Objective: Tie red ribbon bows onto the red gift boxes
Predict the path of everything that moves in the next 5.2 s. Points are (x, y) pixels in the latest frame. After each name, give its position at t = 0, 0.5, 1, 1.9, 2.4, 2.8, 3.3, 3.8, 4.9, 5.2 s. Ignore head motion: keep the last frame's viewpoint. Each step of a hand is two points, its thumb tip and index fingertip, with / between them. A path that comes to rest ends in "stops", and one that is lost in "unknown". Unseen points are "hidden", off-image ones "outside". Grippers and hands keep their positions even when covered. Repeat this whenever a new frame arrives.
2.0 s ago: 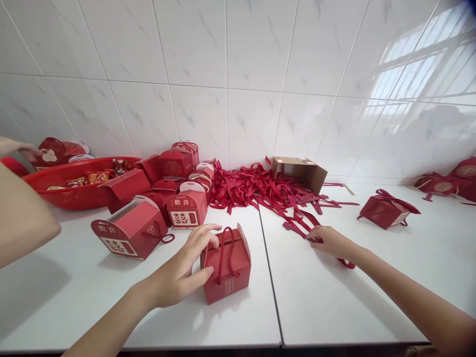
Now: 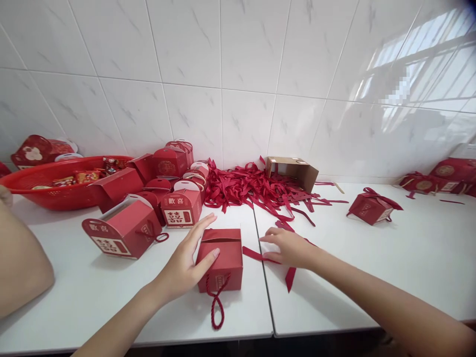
red gift box with cord handle: (221, 260) (223, 260) (226, 260) (229, 262) (229, 262) (228, 264) (226, 262) (230, 270) stops
red satin ribbon: (274, 259) (283, 250) (282, 259) (275, 264) (270, 262) (255, 247) (261, 235) (234, 258) (241, 248) (246, 255)
left hand: (215, 249)/(217, 221) (217, 243)/(218, 239) (222, 235)/(225, 233) (227, 236)/(232, 231) (229, 239)/(238, 241) (225, 217)/(232, 219) (223, 234)/(218, 214) (214, 238)/(212, 224) (182, 243)/(182, 246) (225, 238)/(218, 244)
right hand: (269, 253)/(262, 245) (270, 248)/(267, 252) (276, 251)/(280, 250) (263, 255)/(267, 259) (253, 250)/(258, 254) (242, 219)/(239, 222) (280, 192)/(279, 203) (222, 234)/(230, 243) (259, 223)/(264, 230) (248, 256)/(264, 271)

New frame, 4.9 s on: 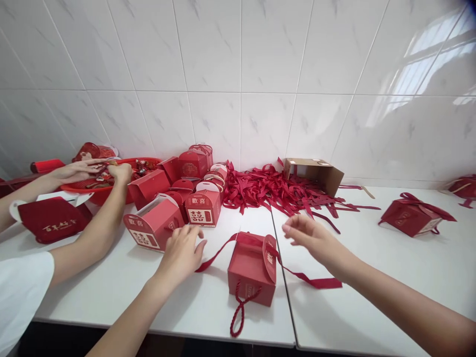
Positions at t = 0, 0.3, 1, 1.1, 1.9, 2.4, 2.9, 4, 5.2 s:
red gift box with cord handle: (252, 270) (253, 270) (259, 269) (260, 269) stops
red satin ribbon: (260, 249) (266, 256) (260, 246) (260, 246) (262, 252) (263, 246) (263, 244) (280, 235) (271, 199)
left hand: (204, 240)/(204, 242) (245, 237)/(239, 243) (231, 243)/(213, 255) (227, 240)/(208, 252) (234, 257)/(210, 267) (222, 256)/(217, 260) (225, 259)/(225, 255) (240, 171)/(240, 170) (281, 198)/(278, 212)
right hand: (281, 225)/(285, 232) (269, 258)/(285, 275) (291, 253)/(303, 265) (294, 254)/(307, 258) (304, 248)/(311, 261) (308, 292)/(319, 289) (304, 264)/(299, 250) (314, 185)/(307, 186) (280, 204)/(272, 199)

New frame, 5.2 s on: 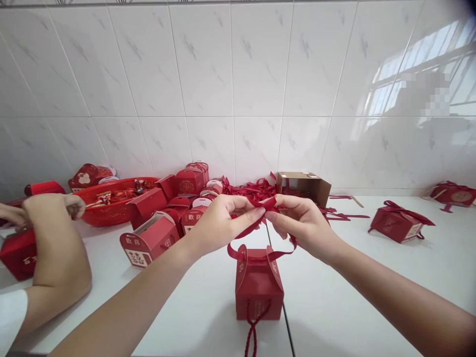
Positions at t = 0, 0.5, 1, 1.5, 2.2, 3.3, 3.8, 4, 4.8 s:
red gift box with cord handle: (259, 285) (259, 285) (259, 285) (257, 282) (260, 283) (259, 281) (265, 286) (267, 293) (263, 288)
red satin ribbon: (262, 212) (260, 228) (259, 223) (255, 264) (258, 260) (258, 265) (260, 260) (263, 259) (259, 262)
left hand: (268, 211)/(267, 223) (261, 224)/(266, 241) (254, 221)/(258, 238) (172, 269)/(170, 281) (251, 267)/(256, 255) (235, 256)/(230, 265) (247, 258)/(248, 271) (254, 261)/(265, 260) (250, 262)/(253, 271)
right hand: (266, 216)/(261, 213) (274, 221)/(264, 224) (286, 223)/(267, 223) (341, 264)/(353, 278) (265, 289)/(256, 249) (295, 279)/(304, 293) (284, 250)/(285, 263) (263, 262)/(264, 273) (270, 272)/(269, 276)

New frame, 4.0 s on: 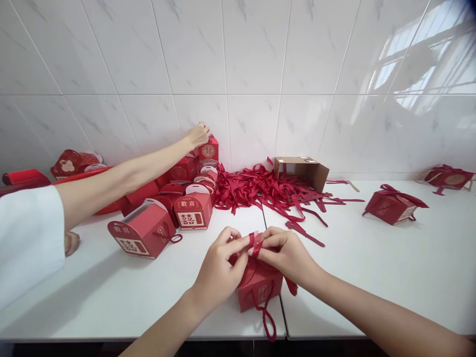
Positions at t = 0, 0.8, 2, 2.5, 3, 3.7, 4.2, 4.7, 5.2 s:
red gift box with cord handle: (259, 278) (254, 273) (249, 267) (284, 252) (372, 208) stops
red satin ribbon: (256, 245) (250, 247) (247, 251) (282, 232) (374, 193) stops
red gift box with cord handle: (141, 230) (141, 230) (141, 230) (141, 230) (141, 230) (144, 229) (191, 259) (235, 260) (232, 255)
red satin ribbon: hidden hidden hidden hidden hidden hidden (287, 223) (300, 230) (311, 195)
left hand: (247, 247)/(258, 245) (242, 248)/(246, 256) (228, 247)/(224, 249) (230, 251)/(229, 228) (199, 237)/(198, 227) (145, 222)/(121, 209) (172, 244)/(179, 241) (223, 243)/(232, 232) (264, 276)/(260, 230)
right hand: (256, 248)/(257, 258) (263, 257)/(262, 261) (283, 262)/(287, 263) (297, 276)/(280, 222) (363, 195)/(371, 186) (291, 258)/(282, 239) (315, 246)/(308, 249) (310, 242)/(316, 243) (334, 189)/(327, 197)

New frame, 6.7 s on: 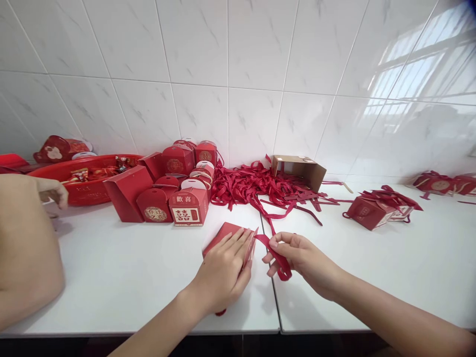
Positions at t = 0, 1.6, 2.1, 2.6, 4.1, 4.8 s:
red gift box with cord handle: (227, 250) (227, 251) (228, 250) (228, 251) (231, 263) (248, 262)
red satin ribbon: (277, 255) (267, 251) (265, 240) (313, 257) (250, 247) (264, 249)
left hand: (249, 262)/(257, 236) (249, 264)/(256, 245) (248, 264)/(258, 239) (251, 263)/(259, 240) (215, 242)/(216, 230) (228, 229)/(230, 240)
right hand: (269, 239)/(271, 250) (254, 239)/(248, 241) (271, 230)/(269, 233) (376, 178)/(348, 198) (229, 229)/(228, 240) (234, 234)/(242, 243)

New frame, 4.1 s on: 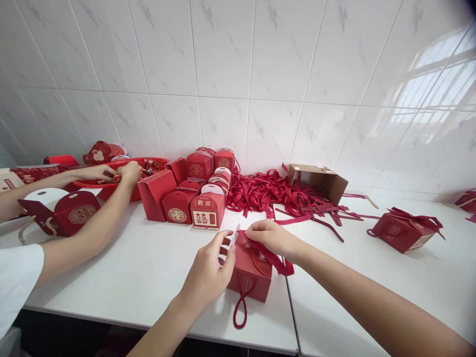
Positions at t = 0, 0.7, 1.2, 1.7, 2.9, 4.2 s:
red gift box with cord handle: (251, 269) (268, 270) stops
red satin ribbon: (269, 255) (285, 259) (284, 258) (257, 238) (286, 241) (269, 234)
left hand: (236, 246)/(236, 234) (249, 235)/(249, 245) (238, 234)/(235, 247) (223, 244)/(218, 251) (259, 230)/(250, 244) (251, 252)/(252, 246)
right hand: (248, 235)/(248, 246) (254, 240)/(261, 250) (259, 238)/(263, 244) (270, 230)/(274, 229) (286, 244)/(297, 251) (285, 254)/(290, 252)

